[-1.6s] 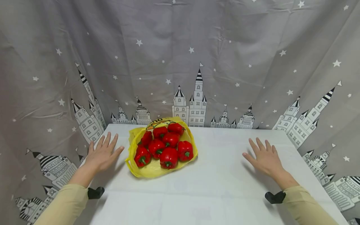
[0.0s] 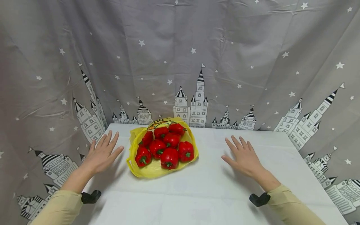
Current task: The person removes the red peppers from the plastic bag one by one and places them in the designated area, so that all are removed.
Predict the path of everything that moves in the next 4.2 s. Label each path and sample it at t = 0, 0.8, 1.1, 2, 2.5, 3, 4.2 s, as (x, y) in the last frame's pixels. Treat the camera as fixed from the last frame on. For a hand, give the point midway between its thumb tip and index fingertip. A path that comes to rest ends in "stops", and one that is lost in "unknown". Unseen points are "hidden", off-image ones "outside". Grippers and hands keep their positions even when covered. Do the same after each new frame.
left hand: (115, 140) (118, 139) (122, 140) (132, 145) (134, 146) (133, 145) (135, 142)
right hand: (217, 147) (201, 149) (196, 151) (184, 156) (182, 151) (183, 146) (180, 147)

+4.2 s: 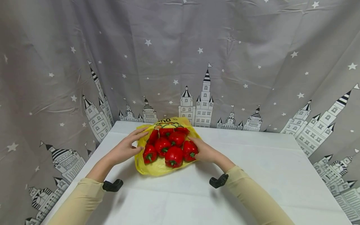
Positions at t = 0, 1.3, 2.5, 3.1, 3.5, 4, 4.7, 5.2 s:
red bell pepper: (190, 151) (190, 152) (191, 147) (212, 141) (226, 142) (230, 143) stops
right hand: (185, 146) (183, 150) (184, 145) (204, 139) (219, 140) (224, 141) stops

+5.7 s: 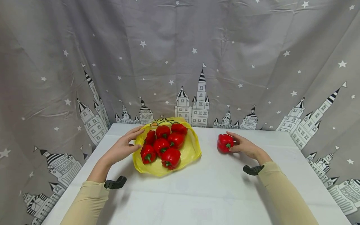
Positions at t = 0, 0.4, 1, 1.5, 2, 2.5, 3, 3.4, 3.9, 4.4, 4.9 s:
right hand: (221, 141) (228, 140) (231, 130) (210, 134) (188, 147) (175, 152) (170, 153) stops

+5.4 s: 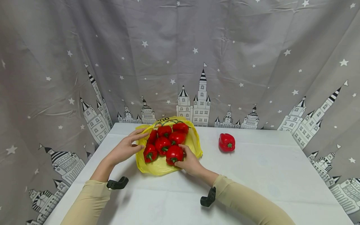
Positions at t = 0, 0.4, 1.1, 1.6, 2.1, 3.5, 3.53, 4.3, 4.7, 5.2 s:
red bell pepper: (174, 155) (175, 155) (180, 150) (194, 144) (210, 139) (246, 135) (246, 135) (247, 141) stops
right hand: (170, 153) (171, 152) (177, 148) (190, 143) (206, 138) (241, 133) (241, 133) (242, 138) stops

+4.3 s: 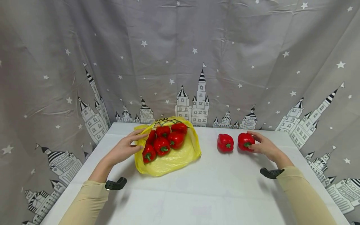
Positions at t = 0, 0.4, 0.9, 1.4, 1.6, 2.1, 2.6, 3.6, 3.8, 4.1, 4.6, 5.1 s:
right hand: (240, 138) (240, 140) (240, 141) (241, 141) (241, 141) (242, 141) (248, 141) (239, 131) (230, 131) (219, 135) (194, 143) (177, 143)

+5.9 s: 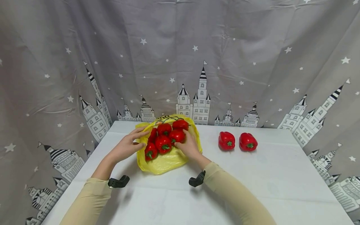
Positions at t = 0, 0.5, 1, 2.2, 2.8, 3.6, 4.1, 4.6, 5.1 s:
red bell pepper: (177, 137) (177, 137) (178, 139) (179, 146) (180, 145) (188, 145) (206, 140) (229, 136) (252, 132)
right hand: (173, 135) (172, 135) (173, 137) (173, 143) (174, 143) (182, 143) (200, 138) (223, 134) (246, 130)

